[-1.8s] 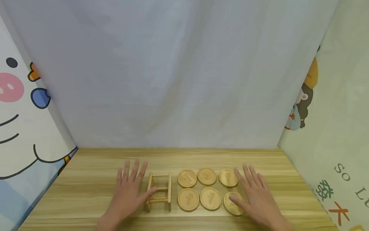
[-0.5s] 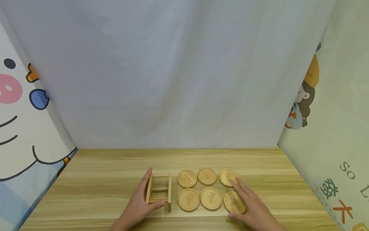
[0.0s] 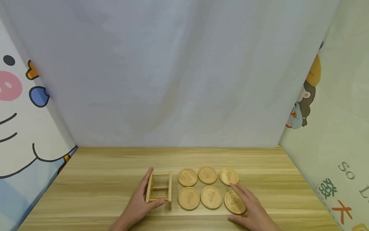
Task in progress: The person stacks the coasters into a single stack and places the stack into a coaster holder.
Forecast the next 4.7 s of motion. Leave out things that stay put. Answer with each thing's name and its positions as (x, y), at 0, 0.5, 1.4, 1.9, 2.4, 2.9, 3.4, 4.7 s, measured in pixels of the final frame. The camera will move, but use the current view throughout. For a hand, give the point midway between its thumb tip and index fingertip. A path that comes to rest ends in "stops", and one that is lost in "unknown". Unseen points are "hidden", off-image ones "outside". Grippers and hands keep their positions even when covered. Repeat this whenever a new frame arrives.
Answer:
round wooden coaster: (235, 202) (236, 202) (235, 200) (231, 199) (226, 198) (218, 197) (214, 196) (212, 196)
right hand: (223, 194) (224, 193) (223, 192) (220, 190) (215, 189) (208, 188) (204, 188) (202, 188)

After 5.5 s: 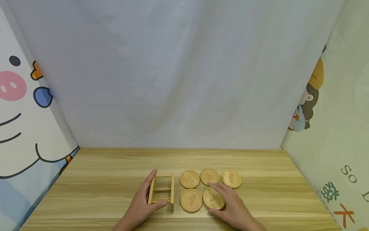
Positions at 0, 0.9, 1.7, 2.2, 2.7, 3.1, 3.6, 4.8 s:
right hand: (204, 191) (204, 188) (189, 189) (183, 188) (183, 191) (182, 194) stops

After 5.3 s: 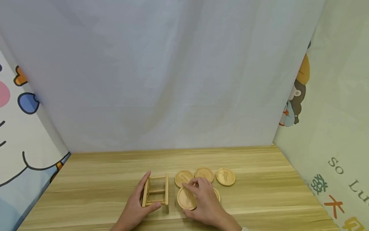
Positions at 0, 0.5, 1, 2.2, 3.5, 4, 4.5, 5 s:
round wooden coaster: (187, 198) (193, 194) (202, 189) (211, 190) (209, 195) stops
right hand: (181, 192) (186, 188) (192, 185) (201, 187) (200, 191) (200, 191) (200, 187) (203, 174)

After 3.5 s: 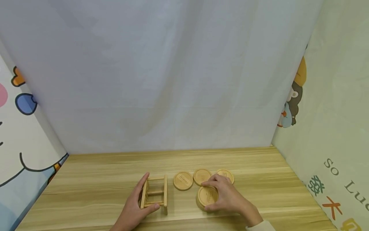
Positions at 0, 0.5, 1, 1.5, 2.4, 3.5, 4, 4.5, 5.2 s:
right hand: (199, 192) (199, 192) (199, 188) (203, 174) (212, 167) stops

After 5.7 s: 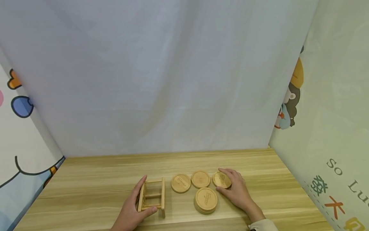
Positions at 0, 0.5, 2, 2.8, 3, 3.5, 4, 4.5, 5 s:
round wooden coaster: (222, 180) (222, 181) (222, 181) (217, 185) (216, 187) (209, 192) (208, 194) stops
right hand: (213, 174) (212, 175) (212, 175) (206, 181) (205, 183) (199, 189) (198, 190) (197, 192) (196, 193)

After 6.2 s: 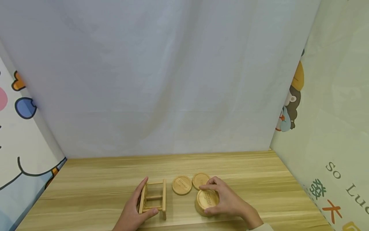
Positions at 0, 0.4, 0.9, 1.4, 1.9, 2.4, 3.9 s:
right hand: (198, 195) (198, 195) (197, 191) (200, 180) (199, 175) (197, 171) (192, 176)

